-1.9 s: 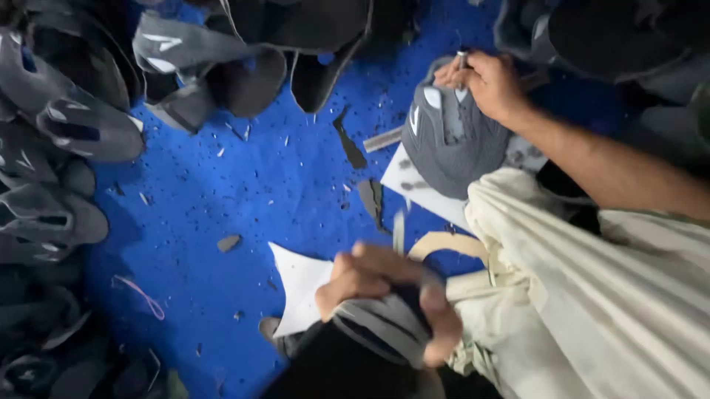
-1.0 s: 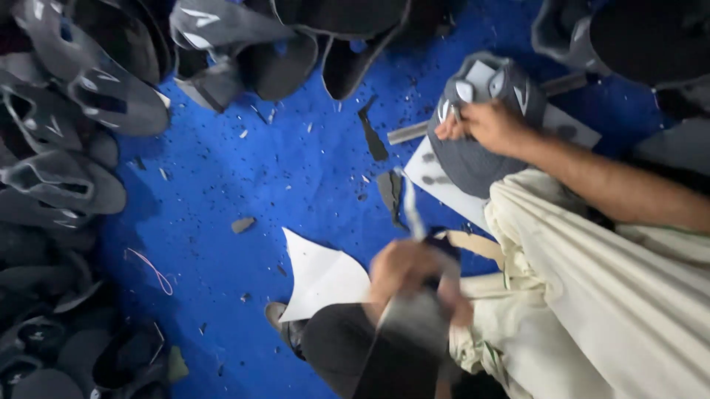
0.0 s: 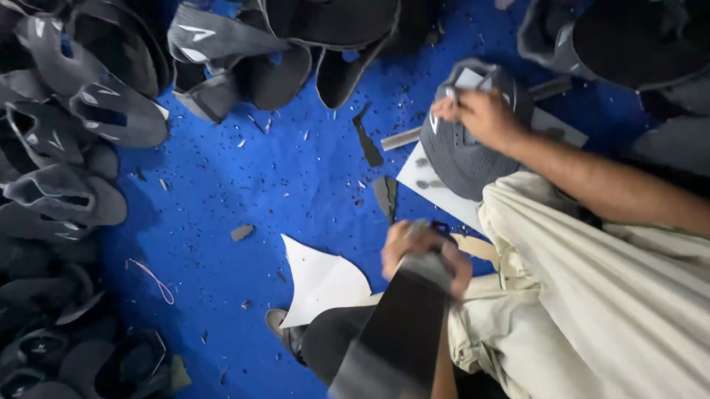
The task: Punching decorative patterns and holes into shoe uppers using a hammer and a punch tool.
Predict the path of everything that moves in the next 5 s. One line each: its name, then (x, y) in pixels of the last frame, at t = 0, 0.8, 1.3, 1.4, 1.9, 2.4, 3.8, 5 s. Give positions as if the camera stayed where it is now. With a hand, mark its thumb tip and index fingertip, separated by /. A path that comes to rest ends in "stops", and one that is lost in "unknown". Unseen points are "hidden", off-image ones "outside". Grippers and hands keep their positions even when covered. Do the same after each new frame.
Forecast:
flat metal striking bar with wrapped handle: (405, 321) (392, 210) (430, 261) (434, 283) (428, 340) (428, 340) (428, 340) (441, 257)
small metal hole punch: (453, 100) (457, 61) (527, 37) (534, 51) (513, 64) (521, 93) (489, 26) (494, 97)
grey shoe upper with white logo: (472, 150) (472, 150) (472, 150) (472, 150) (471, 175) (422, 274) hidden hidden
grey shoe upper with white logo: (549, 35) (549, 35) (549, 35) (549, 35) (534, 52) (521, 66) (449, 60) (475, 119)
left hand: (447, 250)/(418, 251) (453, 235)/(417, 236) (450, 282)/(425, 268) (435, 288)/(400, 274) (441, 171)/(420, 145) (399, 249)/(392, 234) (411, 110)/(429, 60) (464, 290)/(416, 254)
right hand: (447, 108)/(441, 105) (451, 57)/(446, 69) (491, 66)/(483, 66) (522, 67)/(510, 60) (503, 71)/(504, 47) (514, 99)/(536, 73) (479, 46)/(457, 6) (485, 104)/(482, 104)

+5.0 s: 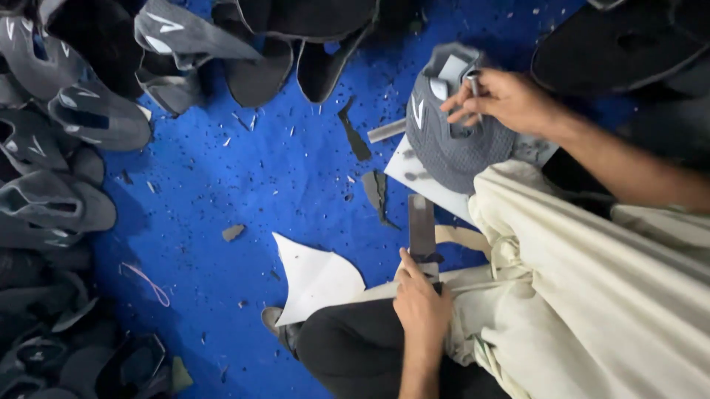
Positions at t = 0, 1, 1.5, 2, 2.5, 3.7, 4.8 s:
flat metal striking bar with wrapped handle: (423, 253) (416, 197) (454, 173) (450, 169) (445, 159) (278, 332) (347, 220)
small metal hole punch: (476, 93) (473, 75) (470, 89) (466, 104) (461, 84) (434, 94) (444, 77)
left hand: (447, 286)/(400, 251) (454, 234)/(429, 230) (473, 220)/(444, 205) (470, 204)/(440, 189) (455, 200)/(434, 199) (434, 266)/(398, 259) (437, 222)/(393, 222)
right hand: (468, 100)/(465, 100) (466, 77)/(459, 88) (468, 122)/(459, 116) (460, 105)/(454, 104) (460, 90)/(448, 84) (431, 111)/(424, 115) (436, 77)/(431, 82)

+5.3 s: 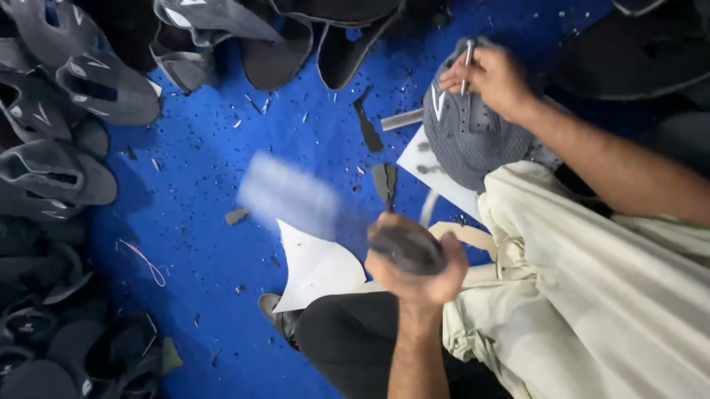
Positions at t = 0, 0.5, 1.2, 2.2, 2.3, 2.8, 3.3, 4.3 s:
flat metal striking bar with wrapped handle: (349, 222) (383, 187) (432, 273) stops
small metal hole punch: (466, 67) (471, 49) (550, 33) (529, 86) (520, 99) (491, 154) (433, 83) (556, 134)
grey shoe upper with white logo: hidden hidden hidden hidden (413, 66) (446, 186) (465, 224) (499, 115)
black shoe upper with green trim: (346, 53) (346, 53) (346, 53) (346, 53) (362, 96) (394, 94) (375, 103) (370, 104)
grey ribbed shoe upper with black lining: outside outside outside outside outside (337, 35) stops
left hand: (449, 229)/(416, 230) (448, 229)/(416, 224) (423, 251)/(389, 235) (381, 105)/(368, 77) (441, 159)/(417, 110) (436, 226)/(421, 183) (427, 243)/(420, 208) (468, 166)/(488, 131)
right hand: (457, 67)/(454, 70) (463, 47)/(461, 55) (533, 54)/(523, 47) (514, 93)/(500, 89) (497, 125)/(490, 90) (478, 159)/(467, 151) (430, 96)/(416, 79) (564, 120)/(521, 90)

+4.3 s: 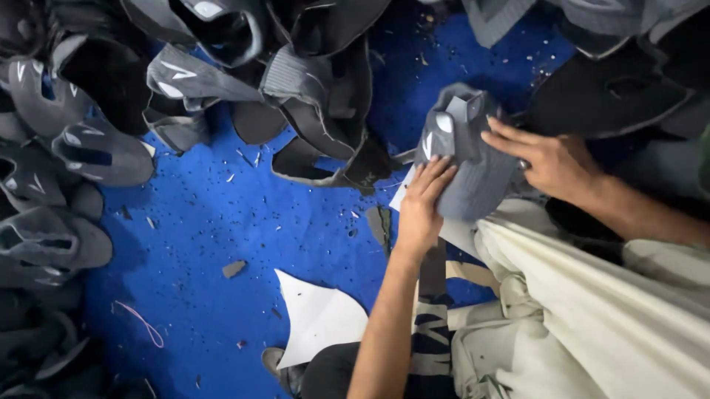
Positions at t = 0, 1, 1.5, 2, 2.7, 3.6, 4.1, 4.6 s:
flat metal striking bar with wrapped handle: (433, 310) (426, 287) (321, 368) (405, 226) (389, 228) (433, 211) (445, 188) (321, 297)
small metal hole punch: (522, 165) (464, 142) (461, 145) (465, 116) (464, 104) (472, 93) (458, 125) (436, 126)
left hand: (445, 199)/(459, 166) (444, 321)/(403, 293) (446, 321)/(383, 288) (449, 267)/(423, 264) (437, 267)/(429, 268) (460, 243)/(435, 237) (464, 221)/(433, 203) (429, 286)/(396, 287)
right hand: (528, 152)/(485, 128) (459, 140)/(454, 141) (462, 150)/(450, 147) (470, 111)/(461, 120) (456, 105)/(448, 111) (464, 91)/(463, 99) (454, 122)/(445, 115) (428, 140)/(421, 140)

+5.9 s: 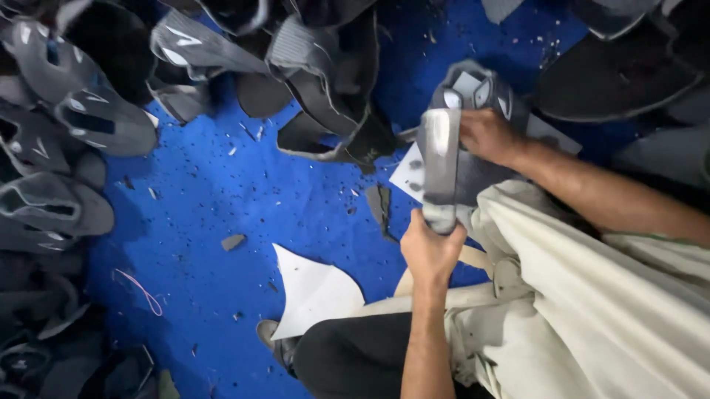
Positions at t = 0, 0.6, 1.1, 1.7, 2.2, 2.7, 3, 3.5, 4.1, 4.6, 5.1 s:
flat metal striking bar with wrapped handle: (440, 183) (401, 190) (426, 212) (431, 251) (440, 320) (440, 320) (440, 320) (440, 320) (440, 320) (424, 262) (444, 202)
small metal hole punch: hidden (454, 60) (476, 60) (543, 46) (507, 103) (520, 121) (528, 132) (515, 93) (503, 114) (468, 117) (472, 131)
grey shoe upper with white logo: (475, 139) (475, 139) (475, 139) (473, 97) hidden hidden hidden hidden hidden hidden hidden
black shoe upper with green trim: (338, 139) (338, 139) (338, 139) (338, 139) (337, 143) (469, 152) (459, 153) (476, 120) (465, 136) stops
left hand: (457, 219)/(431, 216) (439, 226)/(417, 222) (449, 248)/(427, 237) (460, 86)/(420, 80) (345, 160)/(330, 149) (452, 236)/(459, 221) (433, 191)/(392, 178) (432, 154)/(436, 131) (458, 229)/(470, 191) (454, 313)/(413, 277) (470, 244)/(445, 234)
right hand: (450, 126)/(441, 117) (445, 66)/(441, 71) (469, 62)/(467, 71) (531, 48)/(523, 42) (495, 110)/(487, 105) (544, 107)/(513, 132) (516, 157)/(509, 150) (526, 103)/(484, 71) (501, 121)/(494, 114) (463, 126)/(460, 128) (481, 140)/(460, 135)

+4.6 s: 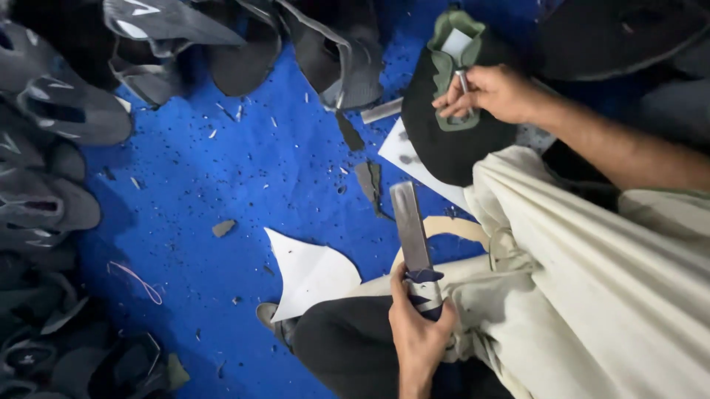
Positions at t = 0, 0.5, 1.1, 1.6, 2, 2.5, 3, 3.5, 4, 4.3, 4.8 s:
flat metal striking bar with wrapped handle: (417, 260) (440, 189) (420, 254) hidden hidden (457, 169) hidden (411, 219) (313, 257) (325, 391) (363, 306)
small metal hole punch: (464, 88) (467, 103) (471, 102) (468, 76) (479, 43) (482, 41) (469, 43) (473, 48) (435, 88) (436, 102) (440, 93)
left hand: (450, 297)/(407, 260) (466, 225)/(440, 215) (457, 223)/(437, 225) (464, 219)/(431, 208) (447, 248)/(406, 239) (468, 204)/(444, 194) (454, 206)/(420, 203) (455, 180)/(431, 181) (430, 253)/(402, 253) (438, 239)/(413, 232) (444, 208)/(408, 213)
right hand: (458, 98)/(455, 100) (478, 112)/(454, 108) (468, 109)/(451, 104) (467, 85)/(460, 89) (471, 45)/(464, 49) (471, 45)/(468, 48) (463, 49)/(451, 45) (464, 55)/(454, 47) (430, 86)/(426, 91) (436, 112)/(424, 109) (436, 100)/(433, 103)

